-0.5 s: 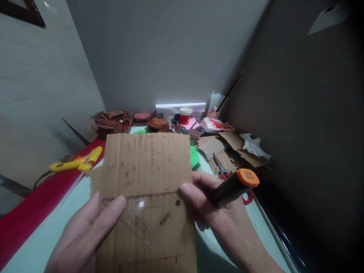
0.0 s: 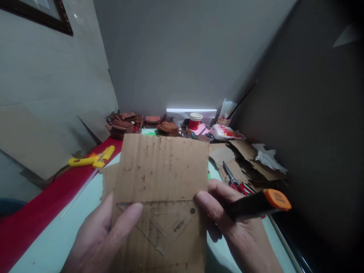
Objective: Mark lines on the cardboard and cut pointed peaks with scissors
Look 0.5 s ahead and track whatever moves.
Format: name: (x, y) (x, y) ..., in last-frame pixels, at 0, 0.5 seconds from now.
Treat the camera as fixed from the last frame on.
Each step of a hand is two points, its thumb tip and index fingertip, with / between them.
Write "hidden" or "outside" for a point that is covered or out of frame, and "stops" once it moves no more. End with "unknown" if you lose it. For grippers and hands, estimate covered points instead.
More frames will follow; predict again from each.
right hand: (195, 187)/(206, 217) (192, 191)/(195, 208)

